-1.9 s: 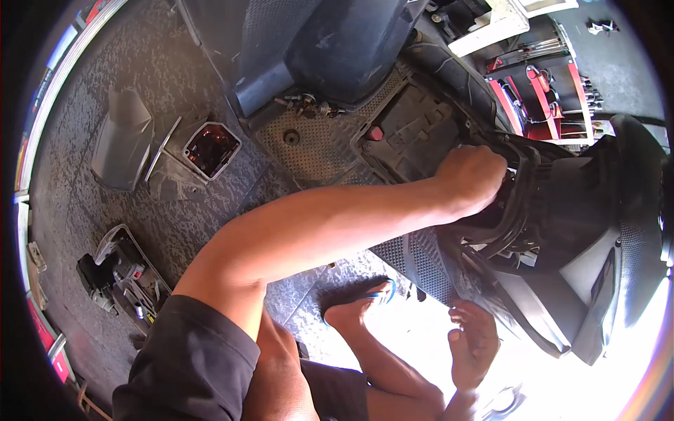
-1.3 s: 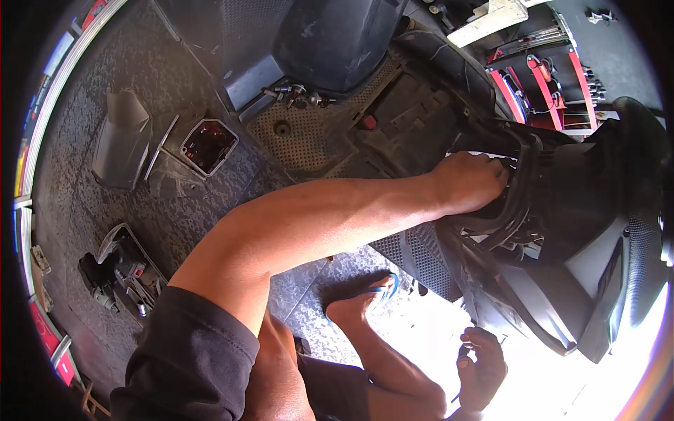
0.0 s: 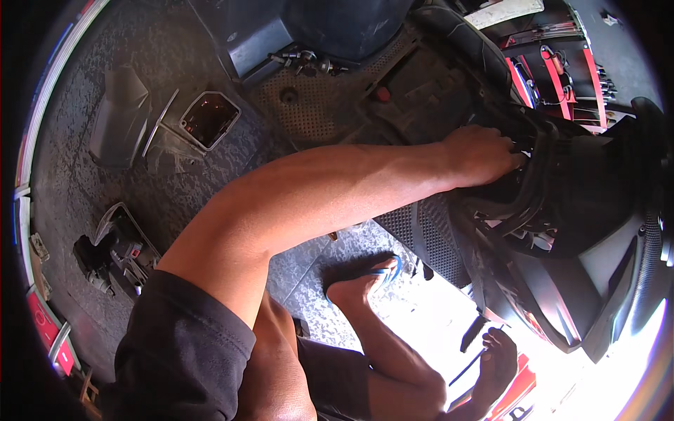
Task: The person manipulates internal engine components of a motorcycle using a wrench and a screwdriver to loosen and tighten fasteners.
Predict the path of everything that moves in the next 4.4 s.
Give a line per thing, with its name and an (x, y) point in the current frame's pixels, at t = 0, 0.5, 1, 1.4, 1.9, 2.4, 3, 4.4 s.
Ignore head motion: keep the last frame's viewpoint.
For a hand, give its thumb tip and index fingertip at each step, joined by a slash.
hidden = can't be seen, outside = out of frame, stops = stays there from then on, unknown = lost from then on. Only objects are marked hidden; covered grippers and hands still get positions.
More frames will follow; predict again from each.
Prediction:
small metal wrench: (521, 152) (523, 153) (524, 154) (518, 154) (485, 145) hidden hidden (415, 107)
thin dark screwdriver: (475, 359) (472, 354) (472, 351) (475, 354) (484, 325) (458, 309) (457, 308) (456, 313)
left hand: (504, 165)/(520, 160) (499, 168)/(513, 165) (503, 173)/(520, 165) (502, 180)/(515, 165) (502, 165)/(485, 157) (489, 152)/(468, 146) (490, 151)/(469, 144) (491, 144)/(494, 137)
right hand: (486, 351)/(496, 332) (477, 349)/(491, 330) (476, 349)/(487, 330) (478, 352)/(487, 328) (486, 320)/(490, 310) (455, 306)/(458, 304) (456, 307)/(459, 304) (452, 311)/(456, 308)

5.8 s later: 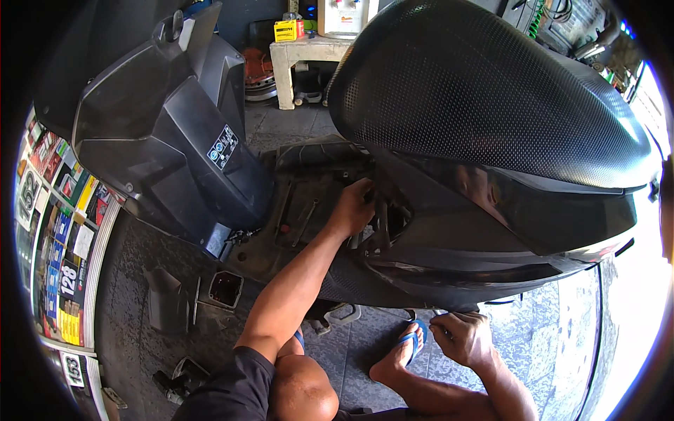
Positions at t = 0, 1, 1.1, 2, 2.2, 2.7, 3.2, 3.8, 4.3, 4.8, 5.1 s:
left hand: (381, 198)/(384, 188) (377, 199)/(381, 191) (378, 199)/(383, 191) (381, 198)/(387, 191) (382, 198)/(388, 192) (382, 199)/(387, 190) (358, 192)/(355, 188) (351, 194)/(345, 192) (381, 193)/(382, 196) (382, 194)/(385, 197) (380, 199)/(385, 201)

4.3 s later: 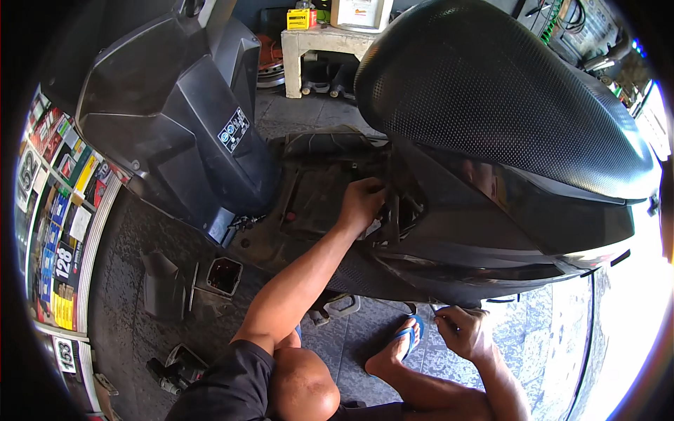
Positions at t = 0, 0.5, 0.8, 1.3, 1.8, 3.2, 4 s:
left hand: (390, 185)/(390, 189) (390, 187)/(392, 190) (388, 191)/(392, 194) (385, 201)/(389, 194) (378, 198)/(379, 197) (376, 202)/(377, 200) (375, 201)/(374, 201)

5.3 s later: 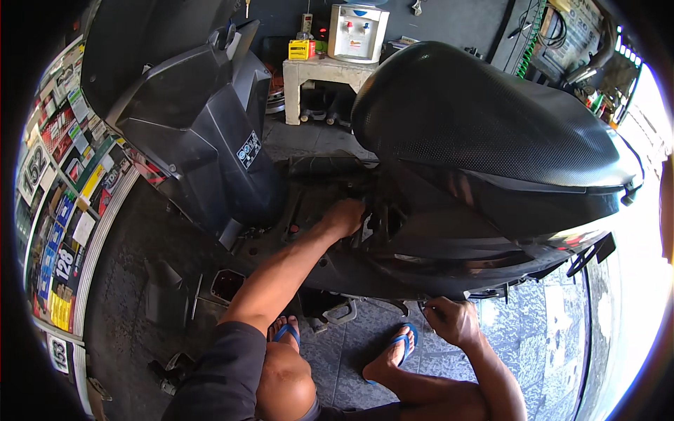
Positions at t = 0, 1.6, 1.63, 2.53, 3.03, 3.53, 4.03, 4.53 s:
left hand: (362, 216)/(361, 213) (380, 205)/(383, 199) (380, 204)/(384, 199) (380, 205)/(386, 199) (377, 205)/(383, 201) (377, 205)/(383, 199) (378, 205)/(383, 200) (360, 213)/(363, 214)

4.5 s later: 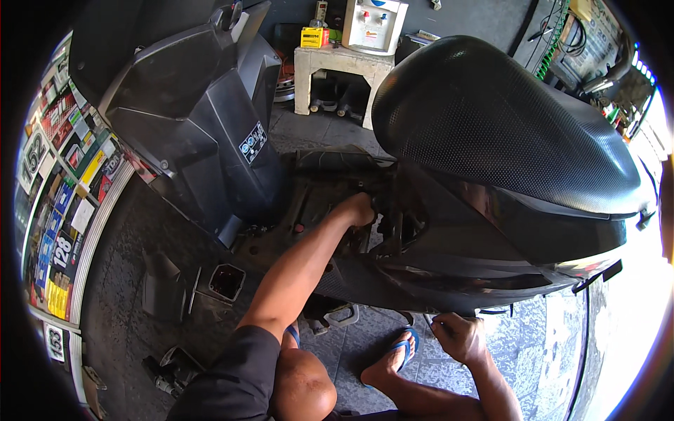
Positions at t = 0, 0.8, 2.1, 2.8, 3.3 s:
small metal wrench: (300, 206) (300, 206) hidden (376, 221) (378, 224)
left hand: (369, 213)/(371, 214) (367, 221)/(372, 219) (324, 223)/(316, 221) (371, 214)/(375, 225) (375, 217)/(377, 229)

